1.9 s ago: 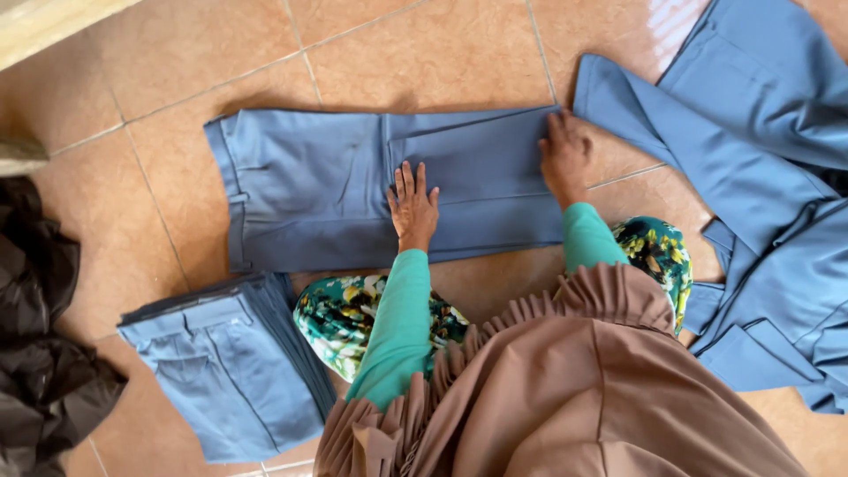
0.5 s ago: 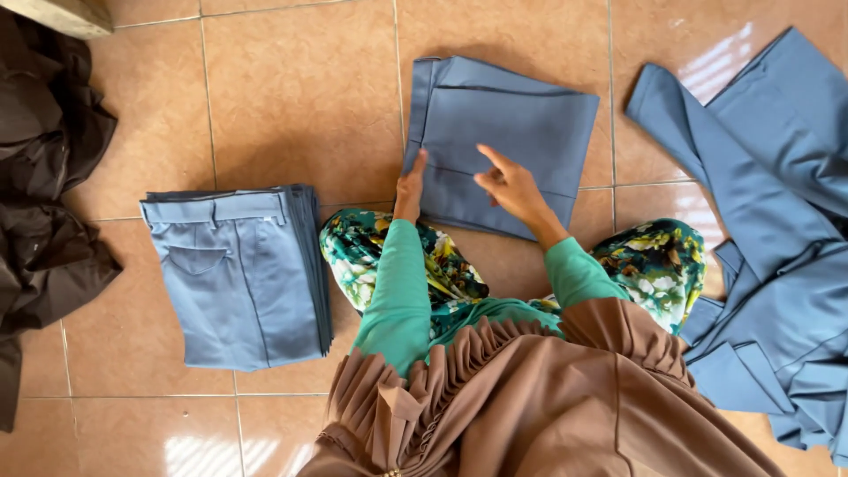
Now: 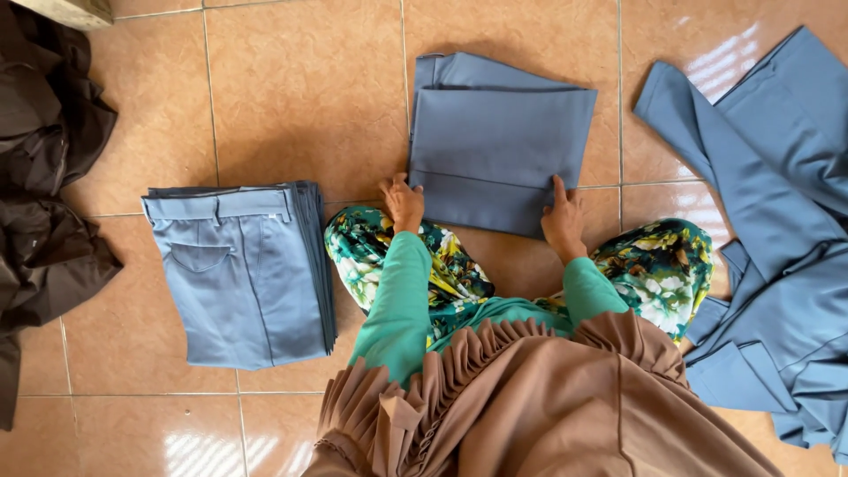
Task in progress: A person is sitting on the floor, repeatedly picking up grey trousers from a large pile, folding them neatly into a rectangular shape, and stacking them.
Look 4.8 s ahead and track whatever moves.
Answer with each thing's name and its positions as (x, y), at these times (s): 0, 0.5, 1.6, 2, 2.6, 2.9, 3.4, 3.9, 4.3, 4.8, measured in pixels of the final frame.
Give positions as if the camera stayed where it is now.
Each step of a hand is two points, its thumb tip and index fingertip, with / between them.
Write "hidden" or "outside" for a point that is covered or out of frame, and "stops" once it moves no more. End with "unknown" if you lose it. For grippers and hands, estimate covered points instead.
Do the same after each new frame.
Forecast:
grey-blue trousers: (498, 146) (499, 143) (495, 147) (505, 148) (442, 190) (486, 148) (493, 143) (483, 173) (220, 227) (236, 285)
left hand: (419, 187)/(402, 174) (495, 198)/(495, 168) (434, 163)/(411, 139) (449, 182)/(419, 182) (445, 170)/(398, 173) (529, 156)/(532, 167) (499, 208)/(475, 214) (448, 214)/(442, 192) (214, 316)/(197, 294) (276, 355)/(254, 362)
right hand: (548, 206)/(557, 174) (501, 188)/(503, 163) (560, 134)/(569, 106) (515, 245)/(536, 193) (517, 235)/(511, 230) (535, 205)/(546, 200) (525, 214)/(530, 201) (560, 133)/(560, 106) (301, 95)/(293, 53) (287, 216)/(284, 172)

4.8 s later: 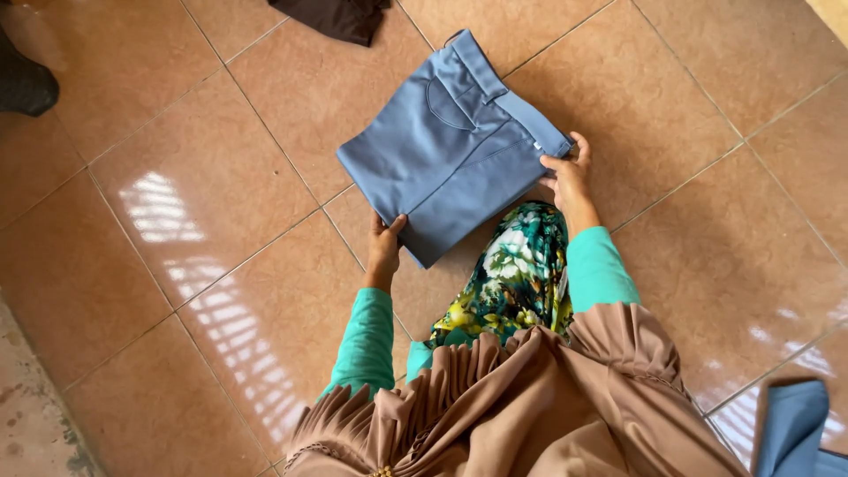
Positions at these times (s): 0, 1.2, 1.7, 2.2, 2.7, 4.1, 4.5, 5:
grey-blue trousers: (450, 148) (452, 147) (473, 135) stops
left hand: (402, 215)/(377, 198) (504, 170)/(496, 140) (593, 193)/(600, 163) (662, 262)/(683, 237) (723, 344)/(755, 329) outside outside (798, 467)/(772, 450)
right hand: (540, 157)/(574, 134) (511, 165)/(519, 133) (612, 193)/(636, 170) (687, 274)/(722, 265) (744, 366)/(771, 368) outside outside outside

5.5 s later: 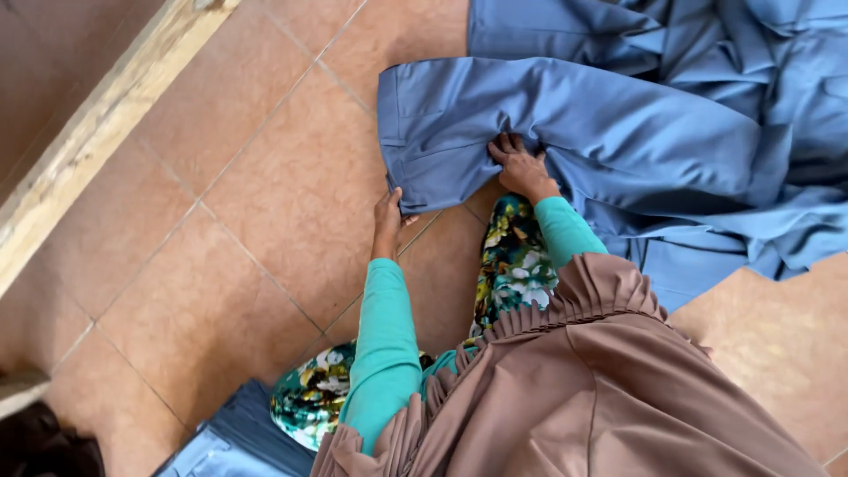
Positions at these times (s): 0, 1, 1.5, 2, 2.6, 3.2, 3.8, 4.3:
grey-blue trousers: (583, 133) (420, 197) (373, 215) (314, 263) (296, 266) (273, 268) (244, 281) (252, 270)
left hand: (399, 186)/(399, 186) (277, 309)/(318, 300) (268, 303)/(287, 312) (276, 327)/(293, 329) (320, 260)/(337, 257) (245, 291)/(274, 279) (207, 321)/(235, 300) (225, 280)/(241, 272)
right hand: (507, 171)/(485, 145) (355, 275)/(339, 262) (393, 262)/(368, 249) (382, 261)/(362, 261) (397, 207)/(391, 214) (408, 228)/(406, 218) (389, 227)/(396, 224) (401, 118)/(404, 118)

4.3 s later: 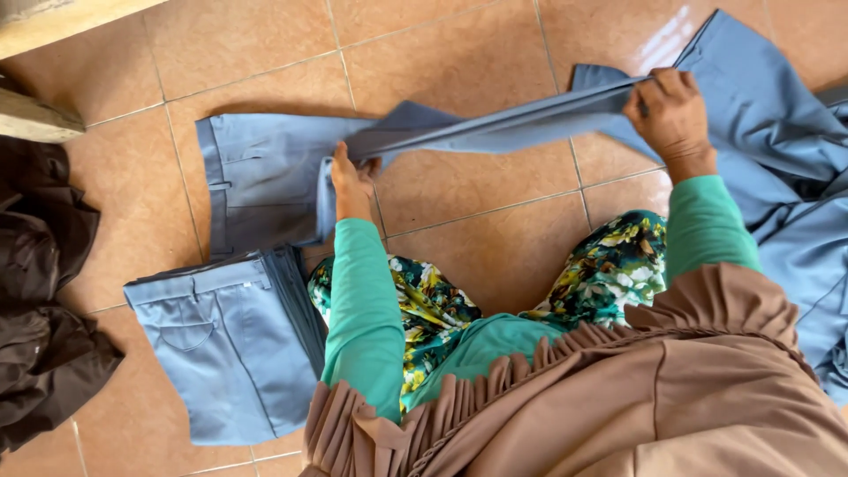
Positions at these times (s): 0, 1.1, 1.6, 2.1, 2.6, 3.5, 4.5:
grey-blue trousers: (384, 148) (399, 175) (397, 174) (391, 181) (402, 183) (491, 161) (489, 167)
left hand: (338, 143)/(349, 145) (399, 169)/(369, 151) (369, 174)/(360, 173) (358, 180)/(351, 175) (519, 193)/(520, 167) (549, 219)/(552, 199) (540, 232)/(542, 222)
right hand: (635, 93)/(638, 94) (599, 174)/(609, 161) (591, 162)/(596, 162) (567, 163)/(584, 162) (588, 165)/(598, 163) (743, 107)/(760, 79) (752, 113)/(764, 87)

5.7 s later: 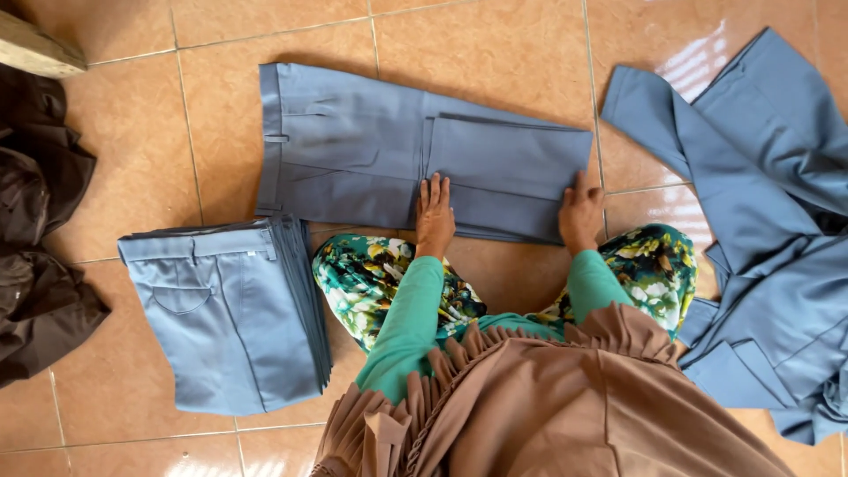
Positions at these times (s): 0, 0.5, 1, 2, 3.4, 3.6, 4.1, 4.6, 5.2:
grey-blue trousers: (424, 159) (424, 154) (523, 173) (489, 170) (473, 157) (479, 161) (467, 175) (394, 193) (211, 292)
left hand: (449, 211)/(446, 180) (450, 231)/(435, 192) (545, 252)/(553, 219) (424, 210)/(393, 198) (465, 215)/(458, 236) (440, 201)/(429, 211) (457, 215)/(435, 200) (335, 246)/(335, 232) (220, 370)/(212, 369)
right hand: (565, 191)/(577, 175) (574, 190)/(584, 167) (587, 161)/(610, 123) (513, 230)/(534, 196) (505, 227)/(515, 213) (512, 231)/(519, 220) (540, 161)/(536, 165) (460, 95)/(474, 70) (243, 211)/(234, 192)

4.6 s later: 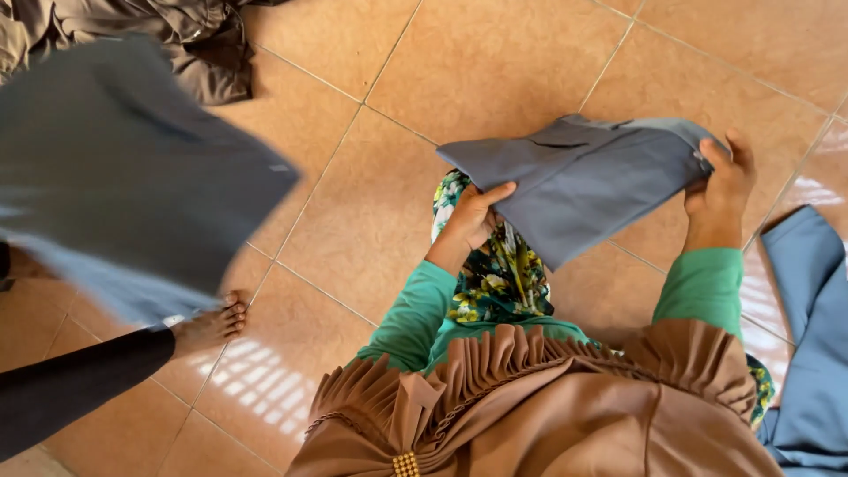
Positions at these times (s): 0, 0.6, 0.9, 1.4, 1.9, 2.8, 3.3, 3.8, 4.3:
grey-blue trousers: (583, 179) (358, 150) (369, 191) (366, 179) (366, 179) (366, 179) (366, 179) hidden hidden
left hand: (513, 185)/(512, 175) (325, 215)/(310, 210) (339, 251)/(322, 251) (384, 193)/(358, 175) (406, 175)/(380, 159) (598, 181)/(594, 147) (718, 280)/(732, 251) (765, 412)/(776, 401) (813, 414)/(778, 387)
right hand: (700, 141)/(729, 129) (432, 106)/(437, 86) (435, 172)/(440, 156) (412, 170)/(406, 140) (418, 175)/(414, 143) (634, 199)/(665, 177) (745, 307)/(778, 305) (789, 462)/outside (792, 431)/(823, 431)

